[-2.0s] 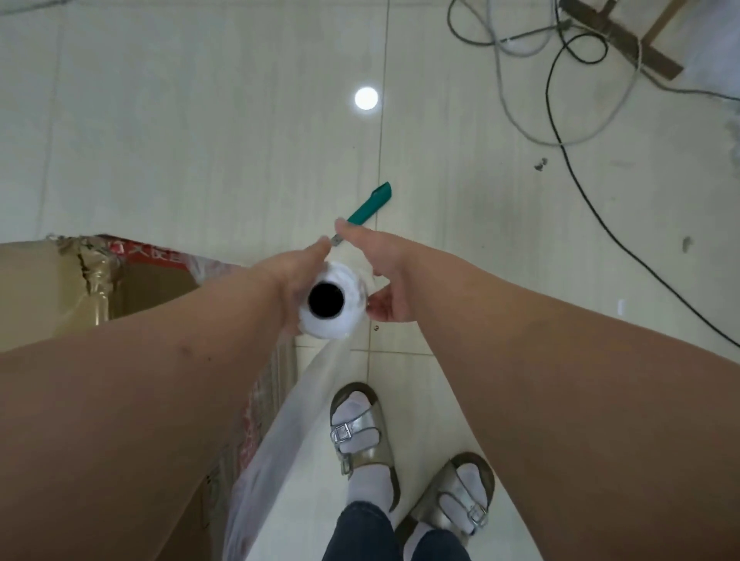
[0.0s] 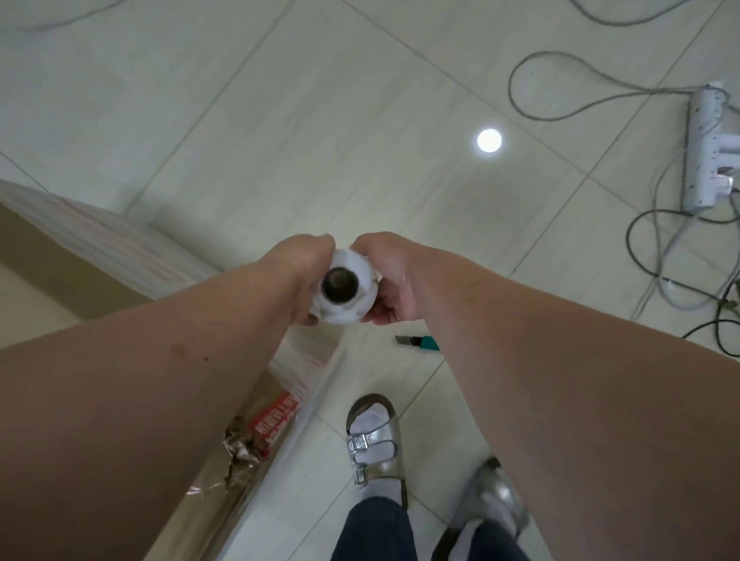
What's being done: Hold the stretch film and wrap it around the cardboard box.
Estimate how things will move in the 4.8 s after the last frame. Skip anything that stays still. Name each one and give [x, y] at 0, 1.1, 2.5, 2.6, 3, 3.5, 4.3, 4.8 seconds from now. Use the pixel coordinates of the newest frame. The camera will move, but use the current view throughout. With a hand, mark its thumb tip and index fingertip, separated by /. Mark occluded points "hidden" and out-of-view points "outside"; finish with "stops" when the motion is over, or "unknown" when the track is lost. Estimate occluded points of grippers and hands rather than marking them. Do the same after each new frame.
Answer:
white stretch film roll: [343, 287] [293, 235] [227, 194] [242, 192] [226, 155] [168, 141] [48, 119] [42, 109]
left hand: [335, 243]/[339, 262] [257, 218]/[278, 234] [187, 189]/[223, 197] [210, 196]/[240, 204] [199, 173]/[201, 168] [125, 143]/[148, 145] outside/[32, 117] [16, 106]/[48, 115]
right hand: [356, 266]/[350, 287] [269, 188]/[293, 220] [208, 155]/[224, 169] [203, 162]/[227, 171] [179, 136]/[220, 160] [116, 122]/[159, 146] [36, 92]/[71, 119] outside/[32, 107]

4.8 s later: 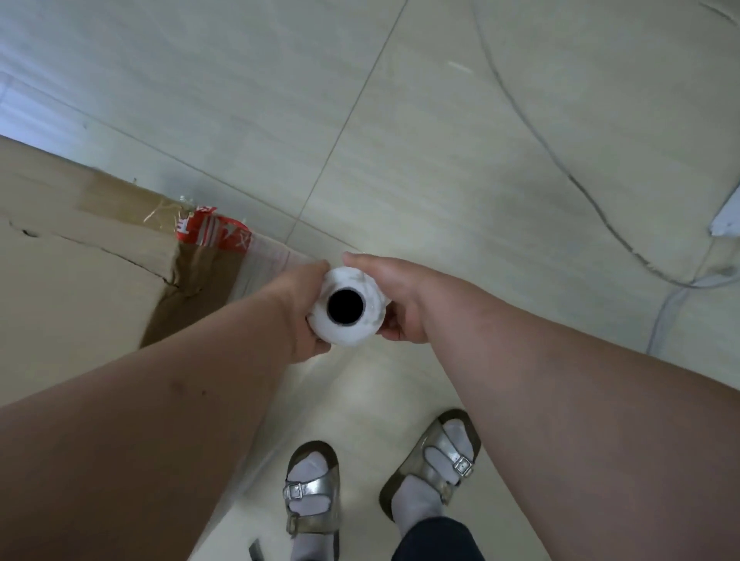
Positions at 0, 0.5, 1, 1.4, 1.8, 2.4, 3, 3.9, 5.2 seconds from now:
white stretch film roll: [347, 305] [341, 214] [304, 171] [284, 144] [244, 97] [200, 78] [166, 77] [69, 46] outside
left hand: [342, 280]/[350, 292] [328, 148]/[333, 173] [299, 126]/[308, 149] [257, 81]/[267, 130] [218, 43]/[230, 64] [186, 44]/[210, 62] [129, 60]/[160, 73] [40, 27]/[59, 33] outside
right hand: [339, 262]/[347, 291] [353, 193]/[344, 229] [302, 132]/[307, 169] [282, 95]/[299, 140] [241, 67]/[243, 106] [169, 43]/[194, 68] [129, 42]/[160, 64] [48, 26]/[75, 41] outside

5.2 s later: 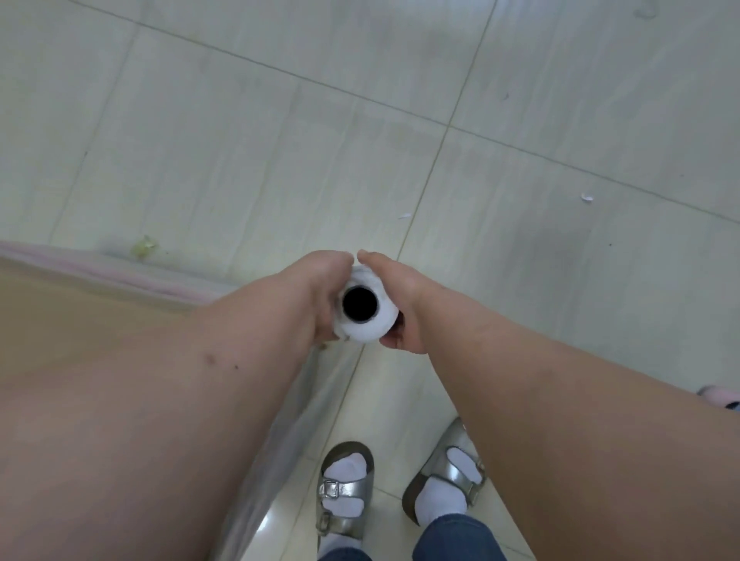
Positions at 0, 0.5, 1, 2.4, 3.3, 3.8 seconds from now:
white stretch film roll: [363, 304] [305, 233] [258, 194] [228, 120] [127, 145] [60, 151]
left hand: [345, 263]/[359, 286] [283, 180]/[293, 202] [249, 165]/[261, 171] [192, 148]/[224, 168] [109, 155]/[137, 155] outside/[43, 149]
right hand: [355, 257]/[350, 290] [325, 210]/[327, 248] [257, 171]/[263, 188] [174, 112]/[215, 124] [77, 119]/[135, 141] [53, 108]/[59, 113]

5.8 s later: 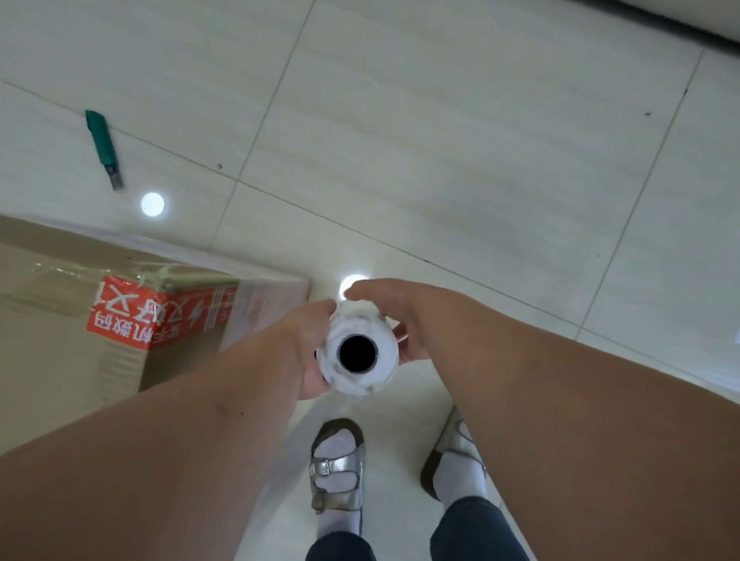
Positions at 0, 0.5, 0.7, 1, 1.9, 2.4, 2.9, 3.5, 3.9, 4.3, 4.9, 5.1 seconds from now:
white stretch film roll: [357, 349] [364, 297] [377, 278] [346, 208] [293, 152] [240, 121] [132, 89] [95, 76] [43, 89] [29, 75] outside outside
right hand: [349, 302]/[357, 320] [370, 246]/[376, 269] [336, 227]/[350, 266] [330, 169]/[335, 206] [260, 113]/[280, 146] [222, 78]/[242, 111] [121, 48]/[159, 101] [46, 54]/[82, 74] [30, 51]/[41, 59] outside/[18, 83] outside outside

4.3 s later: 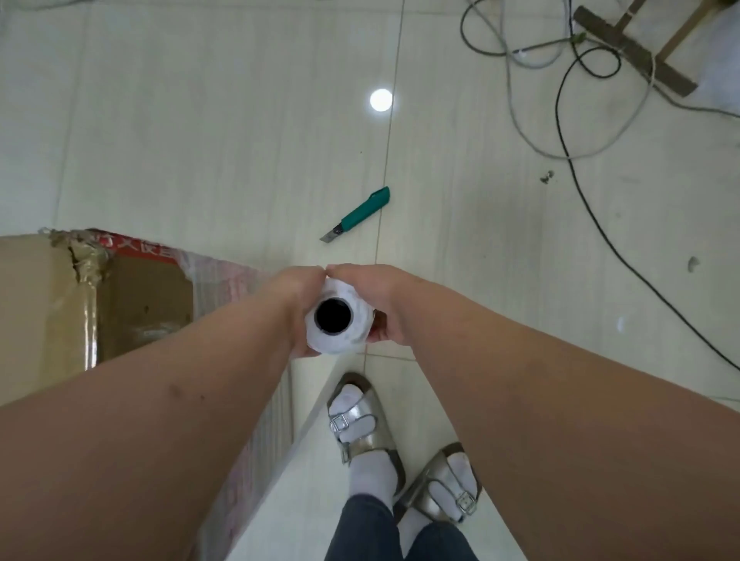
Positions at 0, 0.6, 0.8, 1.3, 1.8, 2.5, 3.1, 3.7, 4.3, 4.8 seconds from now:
white stretch film roll: [338, 316] [283, 236] [270, 218] [249, 192] [185, 160] [91, 144] [104, 124] [3, 127] outside outside
left hand: [338, 287]/[345, 304] [272, 210]/[289, 225] [271, 180]/[264, 187] [214, 160]/[238, 195] [159, 121]/[167, 135] [70, 118]/[80, 130] [68, 145]/[95, 159] outside outside outside
right hand: [324, 275]/[328, 302] [285, 189]/[302, 242] [273, 194]/[276, 224] [221, 141]/[248, 183] [186, 134]/[194, 161] [65, 113]/[93, 142] [43, 109]/[94, 125] outside/[13, 110] outside outside

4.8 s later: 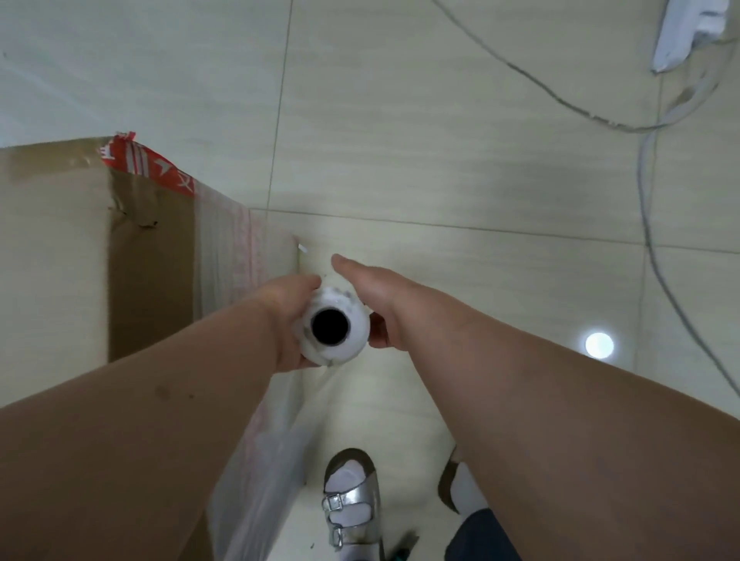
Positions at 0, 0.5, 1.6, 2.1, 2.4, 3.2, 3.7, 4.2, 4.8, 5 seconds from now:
white stretch film roll: [333, 326] [327, 252] [303, 183] [271, 137] [280, 144] [174, 79] [104, 52] [87, 38] [60, 56] [2, 57]
left hand: [328, 288]/[342, 309] [292, 206]/[298, 219] [282, 161]/[308, 179] [252, 97]/[259, 127] [254, 131]/[279, 145] [157, 82]/[156, 81] [53, 36]/[76, 49] [57, 25]/[70, 20] [32, 69]/[67, 76] outside
right hand: [335, 262]/[339, 298] [352, 224]/[342, 244] [270, 139]/[312, 179] [286, 108]/[280, 116] [239, 98]/[277, 135] [166, 43]/[186, 67] [113, 29]/[114, 49] [33, 30]/[87, 58] outside/[43, 63] outside

